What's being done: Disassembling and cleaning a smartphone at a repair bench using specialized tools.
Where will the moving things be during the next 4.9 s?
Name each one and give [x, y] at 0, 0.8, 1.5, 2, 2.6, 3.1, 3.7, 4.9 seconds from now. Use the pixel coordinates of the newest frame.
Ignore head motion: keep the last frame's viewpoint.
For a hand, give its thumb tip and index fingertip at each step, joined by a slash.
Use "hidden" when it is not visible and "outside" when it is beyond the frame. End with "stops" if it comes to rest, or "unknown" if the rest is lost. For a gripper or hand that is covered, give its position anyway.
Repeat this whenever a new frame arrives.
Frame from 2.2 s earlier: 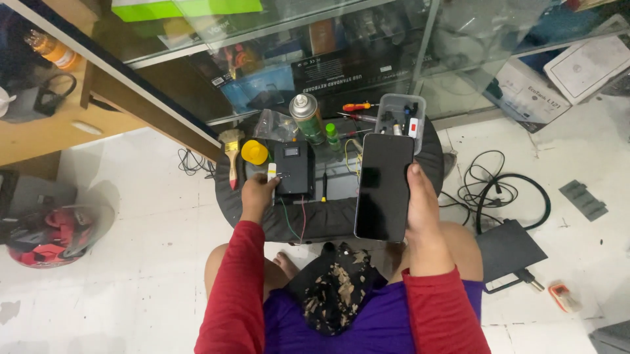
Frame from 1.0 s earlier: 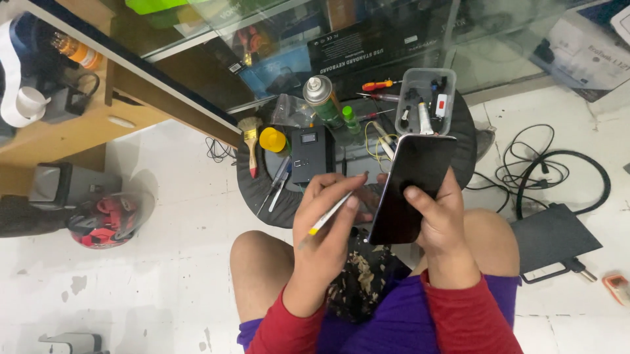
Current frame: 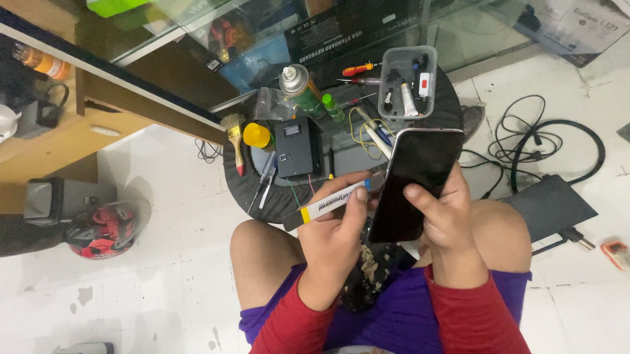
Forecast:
black-screened smartphone: [415, 184] [421, 182] [422, 180] [424, 183] [427, 182] [430, 198] [434, 194] [433, 183]
flat metal pry tool with white and yellow handle: [329, 204] [358, 231] [341, 219] [344, 223] [361, 231] [348, 248] [371, 246] [372, 231]
left hand: [360, 189]/[364, 176] [370, 195]/[376, 181] [363, 196]/[368, 182] [372, 200]/[379, 188] [379, 202]/[381, 187] [377, 225]/[383, 209] [398, 216]/[399, 201] [385, 190]/[390, 176]
right hand: [408, 189]/[426, 159] [406, 188]/[422, 162] [423, 179]/[416, 163] [424, 189]/[412, 174] [422, 190]/[412, 158] [442, 201]/[425, 182] [439, 198]/[420, 177] [423, 189]/[421, 170]

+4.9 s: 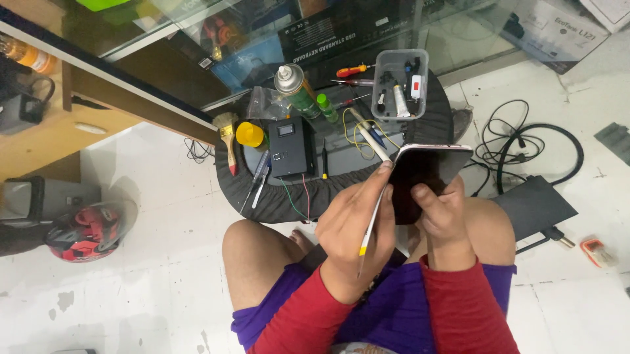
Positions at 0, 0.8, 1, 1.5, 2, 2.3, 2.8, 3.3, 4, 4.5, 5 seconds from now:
black-screened smartphone: [426, 180] [410, 175] [409, 179] [398, 176] [370, 173] [351, 172] [335, 180] [347, 197] [369, 182] [397, 182] [399, 181]
flat metal pry tool with white and yellow handle: [371, 224] [340, 184] [326, 174] [342, 188] [315, 197] [295, 196] [278, 204] [293, 237] [304, 181] [322, 195] [324, 191]
left hand: [383, 184]/[389, 170] [368, 163]/[372, 154] [354, 162]/[362, 157] [359, 168]/[363, 157] [331, 171]/[333, 160] [310, 173]/[308, 158] [302, 179]/[297, 172] [306, 196]/[309, 187] [328, 178]/[330, 172] [357, 183]/[355, 179] [360, 180]/[359, 175]
right hand: [417, 186]/[415, 167] [404, 184]/[403, 168] [407, 181]/[405, 164] [422, 167]/[407, 159] [388, 154]/[375, 150] [361, 159]/[355, 148] [326, 185]/[319, 163] [342, 207]/[333, 183] [364, 186]/[359, 166] [428, 162]/[411, 140] [431, 158]/[414, 135]

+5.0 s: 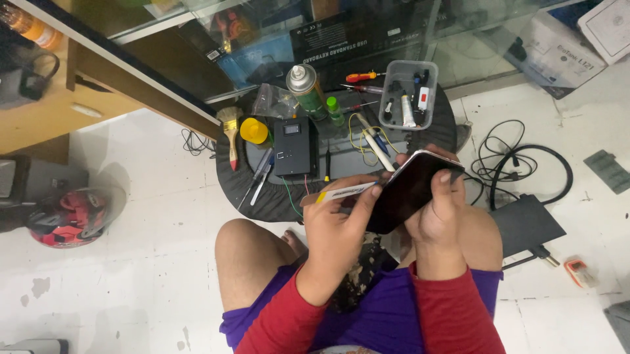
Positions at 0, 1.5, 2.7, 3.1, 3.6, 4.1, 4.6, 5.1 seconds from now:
black-screened smartphone: [411, 189] [394, 183] [384, 163] [387, 165] [391, 161] [389, 161] [402, 156] [402, 156]
flat metal pry tool with white and yellow handle: [342, 193] [335, 182] [349, 225] [354, 227] [369, 213] [343, 180] [354, 219] [360, 215]
left hand: [379, 185]/[378, 180] [364, 185]/[364, 185] [362, 202]/[365, 191] [364, 208]/[366, 193] [364, 194]/[370, 178] [355, 178]/[361, 171] [352, 211]/[359, 182] [355, 198]/[365, 180]
right hand: [446, 169]/[430, 146] [432, 158]/[414, 159] [384, 165]/[417, 125] [399, 157]/[427, 124] [406, 153]/[444, 129] [392, 159]/[443, 119] [414, 147]/[459, 122] [417, 147]/[458, 124]

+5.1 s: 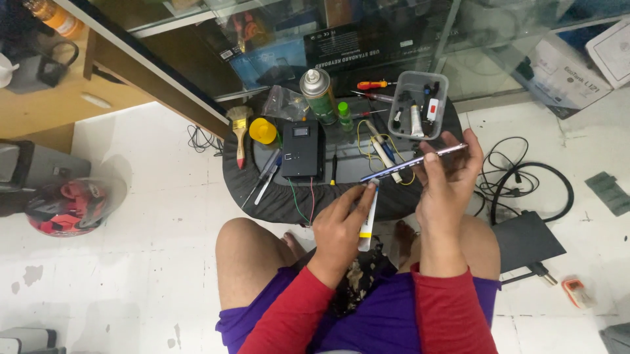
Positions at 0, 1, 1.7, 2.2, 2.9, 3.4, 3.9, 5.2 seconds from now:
black-screened smartphone: [412, 163] [409, 158] [415, 166] [381, 188] [381, 187] [366, 198] [333, 188] [352, 192]
flat metal pry tool with white and yellow handle: [368, 218] [357, 174] [329, 212] [347, 197] [365, 201] [352, 195] [312, 181] [331, 186]
left hand: [364, 201]/[375, 184] [361, 177]/[369, 166] [353, 205]/[358, 198] [362, 206]/[366, 190] [380, 207]/[376, 177] [366, 199]/[368, 178] [334, 184]/[326, 163] [362, 203]/[350, 173]
right hand: [428, 154]/[470, 135] [412, 156]/[464, 128] [449, 153]/[453, 136] [386, 191]/[397, 136] [378, 201]/[386, 140] [369, 196]/[381, 144] [333, 212]/[337, 168] [361, 188]/[360, 154]

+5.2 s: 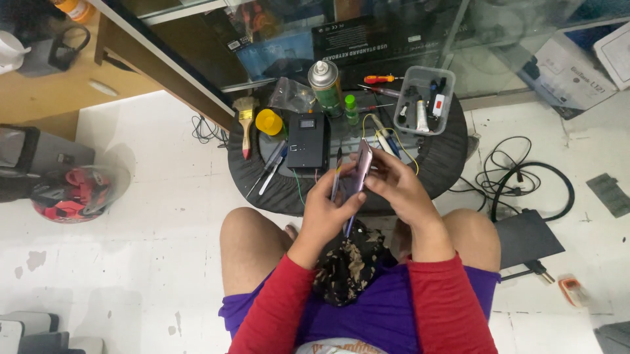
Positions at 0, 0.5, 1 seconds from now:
left hand: [366, 195]/[355, 165] [361, 199]/[354, 173] [342, 181]/[348, 164]
right hand: [365, 180]/[365, 147] [357, 188]/[359, 151] [372, 169]/[368, 142]

